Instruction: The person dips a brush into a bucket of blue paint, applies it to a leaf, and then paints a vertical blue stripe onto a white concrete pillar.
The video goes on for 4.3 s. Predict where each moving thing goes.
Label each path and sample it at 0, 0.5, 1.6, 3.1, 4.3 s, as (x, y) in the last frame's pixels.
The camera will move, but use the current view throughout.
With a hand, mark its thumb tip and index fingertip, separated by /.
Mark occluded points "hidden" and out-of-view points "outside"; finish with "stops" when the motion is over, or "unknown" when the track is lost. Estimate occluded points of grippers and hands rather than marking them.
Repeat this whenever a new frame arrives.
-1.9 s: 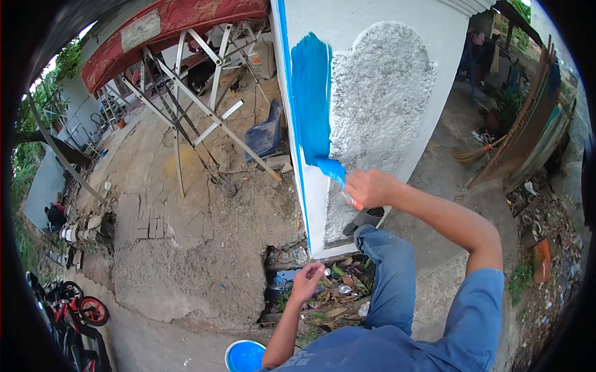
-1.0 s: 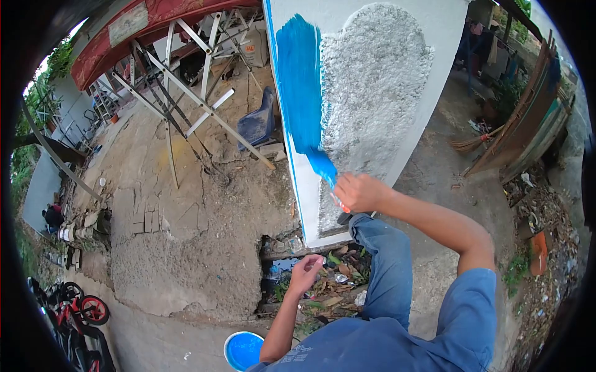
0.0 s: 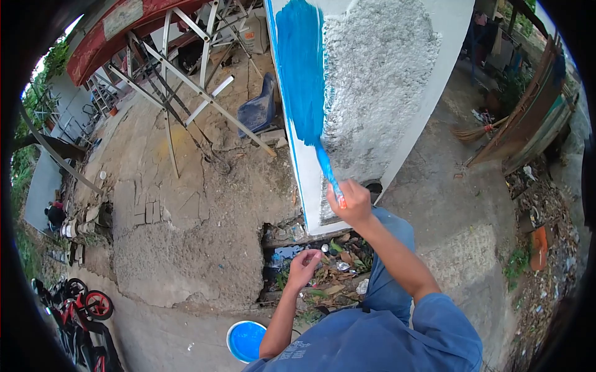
blue paintbrush with orange handle tip: (327, 168) (337, 128) (327, 146) (324, 66) outside
right hand: (332, 188)/(342, 193) (353, 151)/(357, 142) (342, 165)/(345, 160) (345, 97)/(359, 98) outside

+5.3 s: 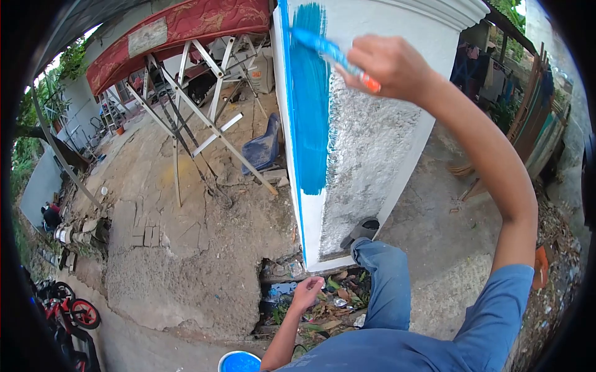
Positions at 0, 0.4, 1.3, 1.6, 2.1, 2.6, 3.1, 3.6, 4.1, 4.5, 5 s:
blue paintbrush with orange handle tip: (332, 52) (323, 144) (330, 51) (336, 146) (359, 39) (338, 154) (352, 29) (331, 36) (325, 24) (323, 11) (323, 35)
right hand: (346, 76)/(361, 70) (336, 166)/(347, 159) (357, 76)/(360, 69) (356, 163)/(362, 152) (372, 60)/(387, 55) (356, 166)/(362, 158) (367, 48)/(378, 40) (343, 57)/(355, 47) (338, 37)/(349, 27) (341, 33)/(347, 20) (343, 55)/(360, 46)

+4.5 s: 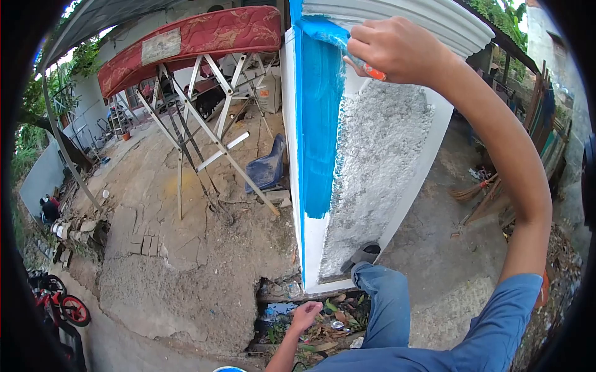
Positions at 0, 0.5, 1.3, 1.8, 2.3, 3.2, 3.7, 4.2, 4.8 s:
blue paintbrush with orange handle tip: (339, 39) (338, 64) (353, 116) (352, 127) (345, 177) (348, 310) (339, 270) (324, 212) (324, 231)
left hand: (319, 306)/(320, 305) (317, 307)/(317, 306) (320, 306)/(321, 305) (327, 308)/(326, 307) (321, 310)/(322, 310) outside (313, 366)/(312, 364) (300, 352)/(302, 349) (300, 350)/(302, 349)
right hand: (356, 62)/(362, 50) (357, 85)/(373, 76) (369, 132)/(381, 124) (373, 154)/(377, 147) (359, 193)/(366, 184) (363, 301)/(350, 313) (342, 279)/(341, 287) (325, 218)/(324, 226) (326, 245)/(325, 250)

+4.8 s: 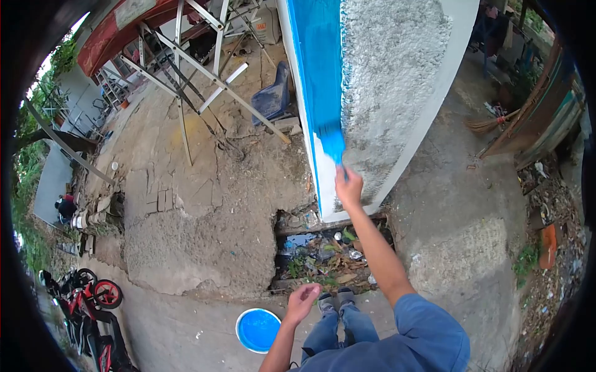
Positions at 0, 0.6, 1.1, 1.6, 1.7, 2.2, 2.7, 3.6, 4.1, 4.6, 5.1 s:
blue paintbrush with orange handle tip: (336, 153) (333, 155) (335, 129) (334, 165) (335, 147) (336, 4) (335, 171) (329, 44) (321, 157) (325, 135) outside
left hand: (317, 290)/(319, 287) (305, 286)/(307, 284) (313, 290)/(315, 287) (308, 292)/(311, 288) (309, 292)/(312, 287) (311, 288)/(313, 284) (304, 293)/(306, 290) (302, 289)/(305, 286) (303, 296)/(306, 293) (299, 292)/(302, 289) (305, 291)/(307, 288)
right hand: (339, 167)/(338, 173) (335, 161)/(333, 174) (338, 145)/(337, 148) (335, 171)/(336, 178) (337, 151)/(338, 161) (341, 20)/(335, 41) (335, 185)/(333, 192) (331, 59)/(325, 71) (321, 168)/(321, 177) (327, 139)/(330, 148) (331, 18)/(328, 36)

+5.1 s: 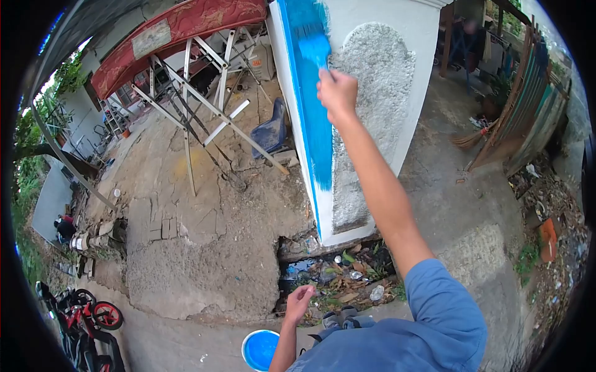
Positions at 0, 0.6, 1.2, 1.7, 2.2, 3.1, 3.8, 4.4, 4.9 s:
blue paintbrush with orange handle tip: (319, 58) (326, 166) (334, 36) (354, 52) (352, 74) (357, 50) (343, 1) (339, 21) (321, 84)
left hand: (311, 290)/(313, 288) (307, 291)/(309, 289) (311, 290)/(313, 288) (304, 291)/(306, 290) (322, 287)/(323, 285) (351, 286)/(352, 284) (329, 289)/(330, 289) (326, 287)/(328, 285) (332, 282)/(334, 281)
right hand: (322, 73)/(320, 86) (325, 168)/(328, 174) (338, 46)/(333, 55) (372, 72)/(372, 63) (376, 86)/(377, 81) (380, 57)/(381, 53) (369, 18)/(369, 13) (369, 23)/(369, 22) (346, 104)/(339, 90)

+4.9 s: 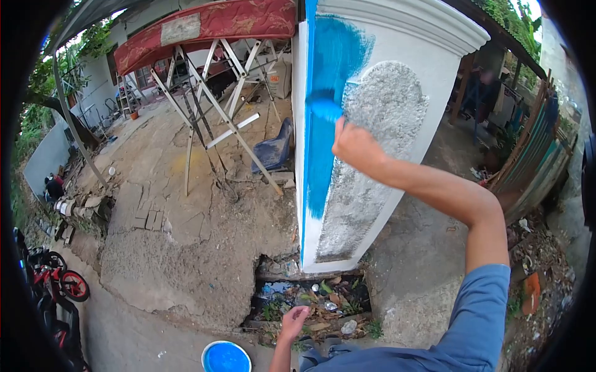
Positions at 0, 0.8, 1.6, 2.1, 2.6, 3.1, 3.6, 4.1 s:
blue paintbrush with orange handle tip: (332, 113) (336, 101) (323, 216) (315, 226) (315, 207) (310, 231) (314, 207) (315, 237)
left hand: (306, 309)/(308, 308) (295, 315)/(297, 314) (286, 331)/(286, 332) (276, 331)/(276, 333) (283, 334)/(283, 336) (271, 338)/(272, 340) (284, 330)/(286, 331) (270, 337)/(270, 338)
right hand: (353, 138)/(349, 123) (358, 115)/(364, 112) (323, 225)/(322, 231) (315, 231)/(313, 239) (317, 218)/(316, 224) (311, 235)/(310, 244) (316, 217)/(315, 223) (314, 240)/(312, 247)

